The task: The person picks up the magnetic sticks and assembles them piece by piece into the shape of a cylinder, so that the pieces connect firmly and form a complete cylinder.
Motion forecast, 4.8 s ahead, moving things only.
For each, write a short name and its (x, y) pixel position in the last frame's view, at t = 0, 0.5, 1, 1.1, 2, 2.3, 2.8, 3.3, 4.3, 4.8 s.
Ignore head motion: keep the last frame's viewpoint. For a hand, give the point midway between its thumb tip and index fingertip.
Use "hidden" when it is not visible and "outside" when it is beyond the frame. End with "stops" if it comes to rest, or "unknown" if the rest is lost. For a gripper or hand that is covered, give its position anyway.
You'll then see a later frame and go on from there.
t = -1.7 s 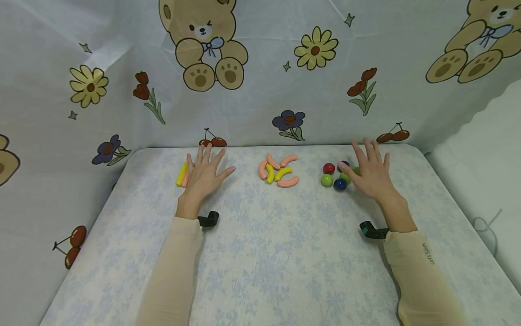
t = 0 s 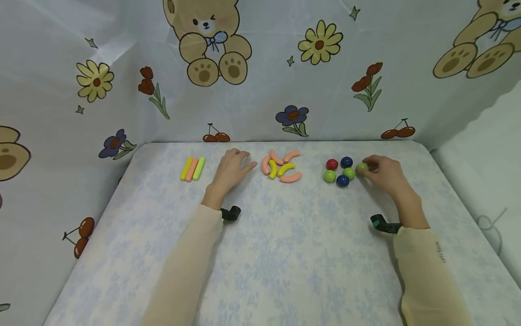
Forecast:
green magnetic ball: (362, 168) (364, 164) (337, 160) (331, 162) (290, 188) (288, 187) (286, 188) (280, 187) (264, 176) (259, 169)
curved pink magnetic stick: (265, 165) (258, 162) (251, 171) (251, 172) (262, 185) (265, 187) (272, 190) (267, 189) (252, 179) (248, 173)
left hand: (256, 159) (262, 163) (254, 171) (254, 173) (267, 185) (271, 188) (279, 191) (273, 190) (258, 179) (253, 173)
right hand: (365, 166) (367, 161) (341, 159) (333, 162) (292, 187) (290, 187) (287, 188) (303, 175) (352, 165) (355, 171)

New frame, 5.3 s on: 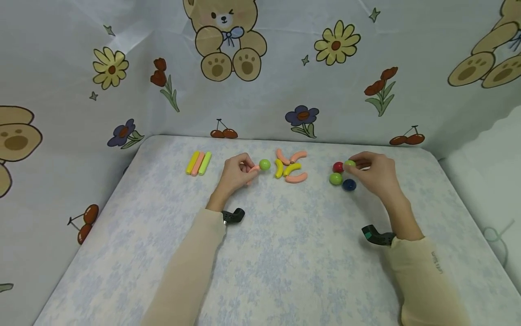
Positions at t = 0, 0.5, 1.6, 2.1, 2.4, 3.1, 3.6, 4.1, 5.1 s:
green magnetic ball: (350, 166) (304, 175) (253, 183) (252, 186) (251, 188) stops
right hand: (351, 164) (305, 175) (257, 181) (290, 159) (302, 157) (306, 157) (306, 157) (303, 159) (294, 159)

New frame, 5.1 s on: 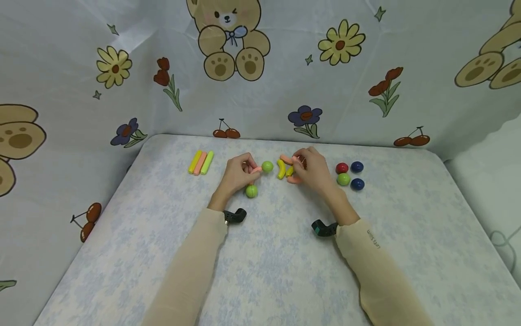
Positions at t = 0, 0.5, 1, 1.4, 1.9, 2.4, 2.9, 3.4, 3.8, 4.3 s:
green magnetic ball: (267, 167) (265, 167) (266, 169) (268, 170) (267, 169) (265, 170) (259, 171) (259, 170) (254, 170) (251, 169)
dark blue magnetic ball: (357, 167) (357, 167) (357, 167) (357, 167) (357, 167) (357, 167) (357, 167) (356, 162) (331, 153) (285, 175)
curved pink magnetic stick: (256, 170) (254, 170) (255, 171) (257, 172) (255, 172) (253, 173) (247, 181) (245, 184) (244, 187) (243, 191)
curved pink magnetic stick: (296, 160) (269, 180) (280, 171) (279, 174) (281, 178) (279, 177) (275, 175) (276, 176) (271, 174) (267, 170)
curved pink magnetic stick: (294, 180) (305, 178) (317, 180) (311, 179) (311, 179) (311, 179) (311, 179) (311, 179) (311, 179) hidden
curved yellow magnetic stick: (290, 171) (296, 167) (304, 160) stops
right hand: (297, 160) (271, 180) (281, 171) (278, 171) (291, 163) (345, 146) (355, 161) (355, 161) (330, 152) (287, 174)

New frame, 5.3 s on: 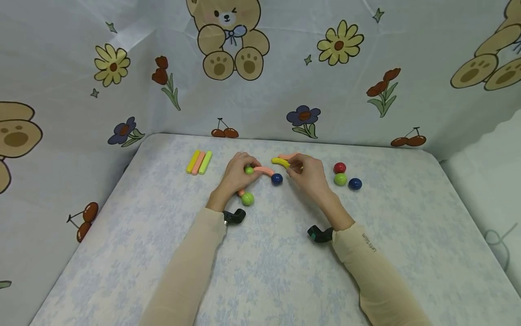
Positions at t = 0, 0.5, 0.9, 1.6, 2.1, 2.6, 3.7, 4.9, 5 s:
curved pink magnetic stick: hidden (300, 175) (299, 175) (285, 187) (279, 187) (270, 190) (259, 202) (265, 202) (270, 202)
right hand: (291, 168) (304, 173) (302, 175) (286, 177) (282, 177) (276, 179) (263, 180) (269, 177) (272, 177)

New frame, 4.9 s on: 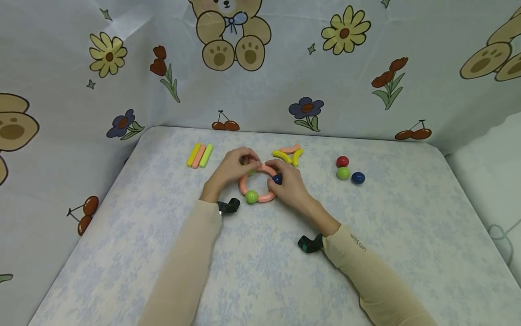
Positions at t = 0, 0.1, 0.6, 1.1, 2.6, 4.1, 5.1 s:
green magnetic ball: (250, 169) (254, 168) (260, 163) (273, 165) (274, 167) (274, 168) (285, 176)
green magnetic ball: (252, 197) (257, 197) (253, 189) (259, 188) stops
dark blue magnetic ball: (278, 179) (281, 179) (281, 180) (290, 186) (291, 189) (290, 188) (286, 203)
curved pink magnetic stick: (243, 184) (247, 185) (249, 177) (259, 177) (261, 174) (260, 178) (272, 176)
curved pink magnetic stick: (267, 169) (271, 169) (274, 167) (285, 173) (286, 174) (287, 174) (293, 193)
straight light green magnetic stick: (206, 156) (206, 156) (206, 156) (206, 156) (214, 149) (274, 152) (286, 162)
left hand: (264, 165) (262, 169) (262, 164) (271, 166) (216, 148) (280, 160) (274, 176)
right hand: (271, 172) (273, 171) (269, 175) (278, 177) (279, 181) (278, 178) (289, 172)

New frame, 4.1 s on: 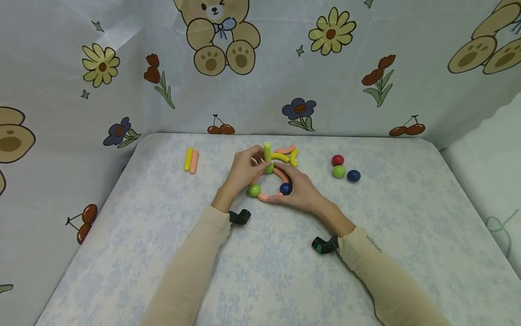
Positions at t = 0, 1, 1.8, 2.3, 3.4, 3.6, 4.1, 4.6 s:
green magnetic ball: (269, 169) (281, 177) (282, 183) stops
green magnetic ball: (254, 190) (255, 188) (261, 169) (254, 172) (258, 166) stops
dark blue magnetic ball: (286, 188) (282, 204) (256, 198) (256, 198) (255, 192) stops
curved pink magnetic stick: (256, 179) (268, 177) (273, 174) (268, 171) (271, 168) stops
curved pink magnetic stick: (282, 175) (289, 193) (272, 198) (273, 198) (272, 194) stops
curved pink magnetic stick: (269, 197) (264, 205) (248, 191) (248, 185) (249, 179) stops
straight light green magnetic stick: (268, 153) (281, 162) (283, 168) stops
straight pink magnetic stick: (194, 162) (194, 162) (194, 162) (202, 150) (246, 151) (255, 146) (258, 152) (257, 152)
left hand: (274, 161) (269, 177) (272, 167) (206, 148) (246, 145) (257, 144) (262, 161) (262, 163)
right hand: (273, 179) (284, 173) (276, 184) (274, 188) (277, 184) stops

